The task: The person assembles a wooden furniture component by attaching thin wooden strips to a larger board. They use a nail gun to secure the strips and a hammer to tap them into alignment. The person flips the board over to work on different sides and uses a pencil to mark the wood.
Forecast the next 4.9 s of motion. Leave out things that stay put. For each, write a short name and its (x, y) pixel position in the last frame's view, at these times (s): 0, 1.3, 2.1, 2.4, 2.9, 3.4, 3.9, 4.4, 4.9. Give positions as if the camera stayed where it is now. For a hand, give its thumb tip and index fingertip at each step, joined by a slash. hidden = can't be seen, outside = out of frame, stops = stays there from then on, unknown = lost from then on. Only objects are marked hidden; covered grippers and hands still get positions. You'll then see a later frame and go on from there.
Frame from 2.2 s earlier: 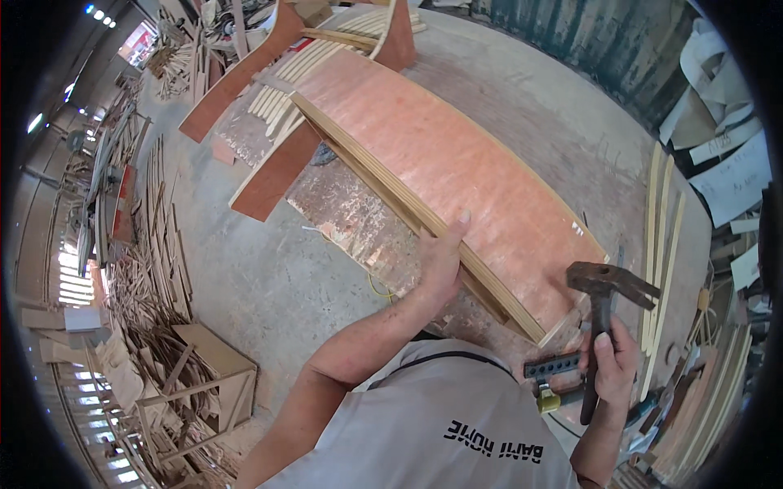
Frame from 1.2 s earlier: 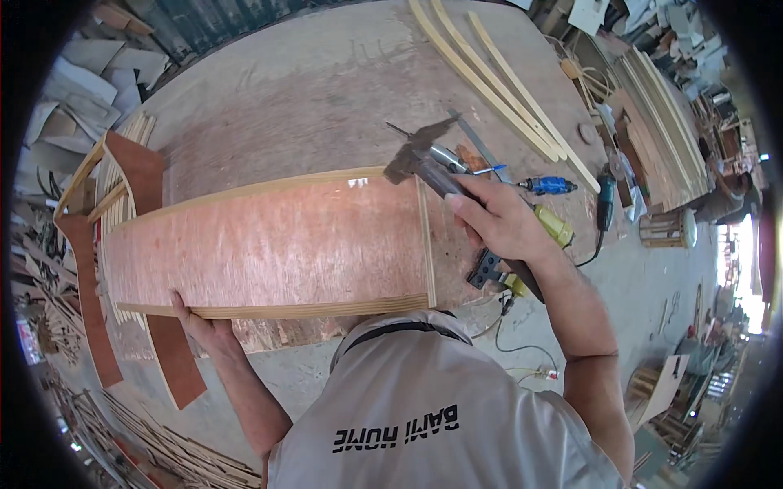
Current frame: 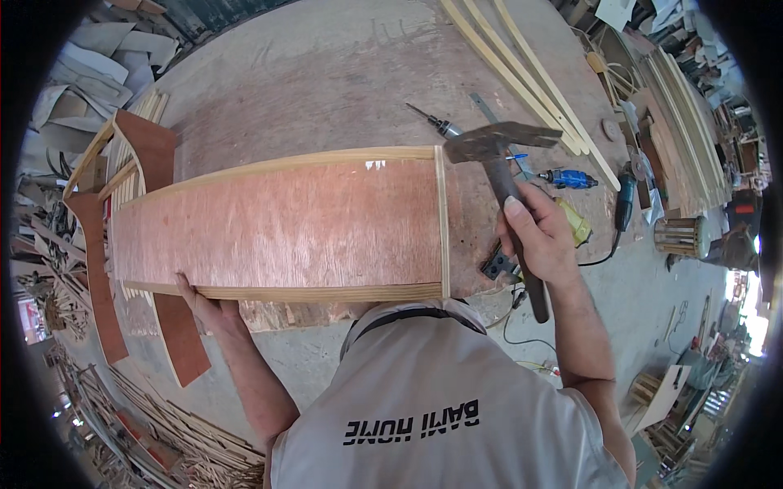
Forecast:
curved plywood box frame: (288, 226) (295, 208) (295, 207) (295, 207) (295, 207) (290, 219) (287, 218) (286, 222) (290, 216)
claw hammer: (508, 196) (395, 317) (387, 302) (388, 306) (386, 313) (405, 345) (488, 288) (479, 285) (515, 255)
left hand: (177, 273)/(190, 256) (314, 289)/(348, 189) (322, 284)/(347, 198) (320, 285)/(345, 197) (321, 285)/(349, 192) (242, 318)/(260, 297) (238, 258)/(248, 239) stops
right hand: (506, 203)/(494, 193) (403, 278)/(386, 291) (413, 216)/(389, 220) (406, 235)/(382, 243) (383, 281)/(373, 292) (408, 376)/(414, 343) (476, 327)/(496, 281) (479, 317)/(490, 267) (504, 277)/(515, 237)

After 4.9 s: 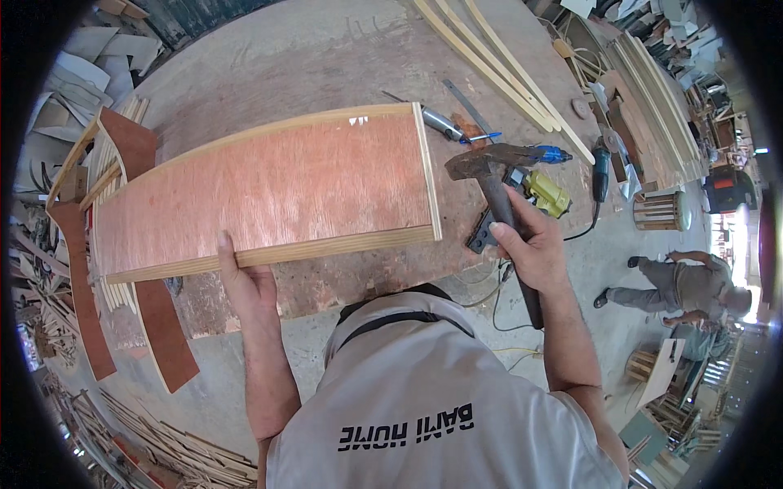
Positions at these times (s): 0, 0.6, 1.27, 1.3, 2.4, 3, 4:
claw hammer: (502, 208) (476, 141) (424, 297) (413, 293) hidden (368, 286) (476, 212)
left hand: (223, 236)/(228, 223) (218, 241)/(226, 229) (212, 247)/(223, 232) (212, 246)/(223, 230) (211, 248)/(224, 231) (211, 248)/(224, 233) (239, 252)/(221, 235)
right hand: (494, 228)/(499, 191) (468, 152)/(468, 130) (430, 317)/(424, 310) (421, 313)/(414, 305) unknown

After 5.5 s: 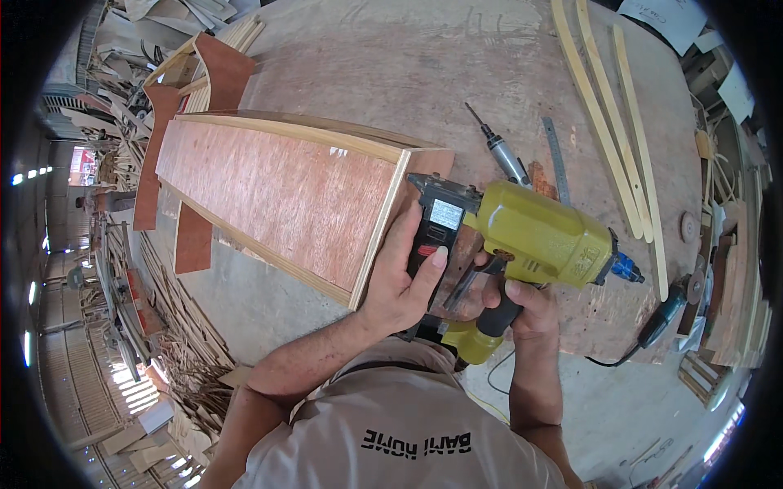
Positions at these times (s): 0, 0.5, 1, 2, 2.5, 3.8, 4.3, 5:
yellow-green nail gun: (514, 244) (515, 246) (513, 259) (506, 269) (498, 272) (493, 294) (491, 289) (489, 311)
left hand: (439, 256)/(417, 205) (438, 258)/(417, 203) (434, 270)/(419, 216) (432, 281)/(413, 228) (431, 284)/(408, 231) (318, 256)/(325, 235) (317, 258)/(323, 237) (383, 351)/(385, 323)
right hand: (509, 286)/(503, 236) (508, 281)/(502, 235) (507, 294)/(495, 248) (498, 301)/(491, 255) (492, 305)/(485, 259) (486, 330)/(478, 281) (481, 323)/(476, 275) (477, 348)/(472, 299)

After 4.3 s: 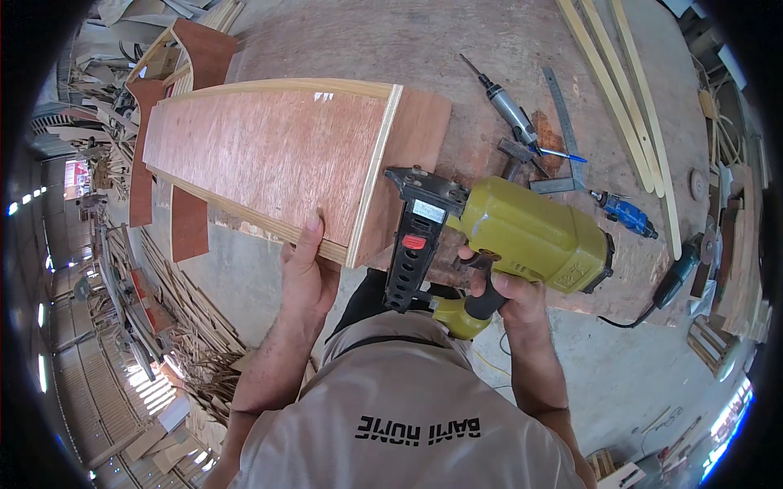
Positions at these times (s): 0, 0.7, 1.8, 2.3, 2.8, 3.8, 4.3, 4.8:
curved plywood box frame: (281, 161) (279, 162) (282, 161) (283, 162) (282, 162) (280, 153) (294, 133) (251, 118)
yellow-green nail gun: (504, 242) (501, 268) (494, 275) (487, 280) (485, 294) (517, 239) (545, 236) (545, 233)
left hand: (310, 219)/(317, 198) (389, 318)/(390, 286) (416, 311)/(397, 242) (412, 317)/(388, 248) (407, 322)/(388, 259) (251, 201)/(283, 189) (181, 175)/(199, 159) (198, 144)/(230, 143)
right hand: (498, 278)/(487, 226) (495, 308)/(485, 253) (485, 313)/(477, 262) (475, 318)/(468, 270) (472, 326)/(467, 280) (540, 248)/(531, 233) (534, 251)/(541, 237) (491, 88)/(512, 78)

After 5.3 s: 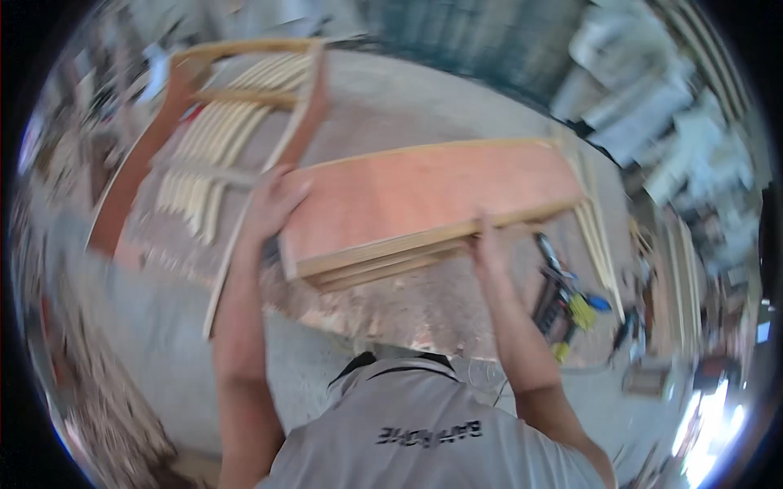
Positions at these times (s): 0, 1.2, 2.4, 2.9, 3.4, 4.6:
curved plywood box frame: (428, 202) (514, 241) (518, 265) stops
claw hammer: hidden (540, 297) (591, 376) (519, 390) (526, 385) (549, 375)
left hand: (298, 178)/(286, 163) (482, 338)/(449, 291) (496, 321)/(477, 289) (504, 321)/(483, 294) (504, 321)/(485, 295) (497, 319)/(476, 293)
right hand: (485, 212)/(485, 216) (524, 313)/(542, 310) (566, 381)/(576, 367) (507, 415)/(513, 403) (511, 414)/(524, 399) (535, 407)/(547, 391)

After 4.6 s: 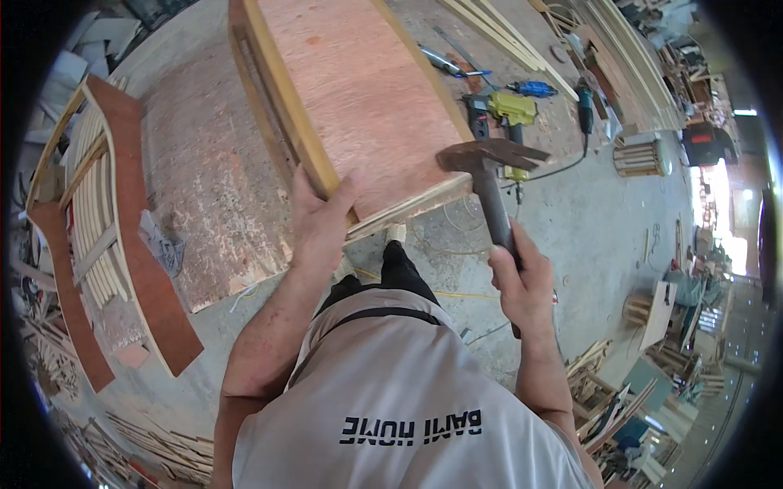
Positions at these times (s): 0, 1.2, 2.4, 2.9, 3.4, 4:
claw hammer: (492, 202) (509, 285) (419, 268) (439, 240) (440, 226) (452, 213)
left hand: (359, 172)/(330, 155) (354, 150)/(355, 147) (371, 151)/(368, 144) (344, 116)/(350, 115) (365, 110)/(366, 124) (363, 119)/(362, 116)
right hand: (494, 254)/(503, 223) (481, 311)/(490, 278) (455, 307)/(460, 264) (448, 293)/(461, 247) (466, 270)/(469, 222) (466, 271)/(479, 231)

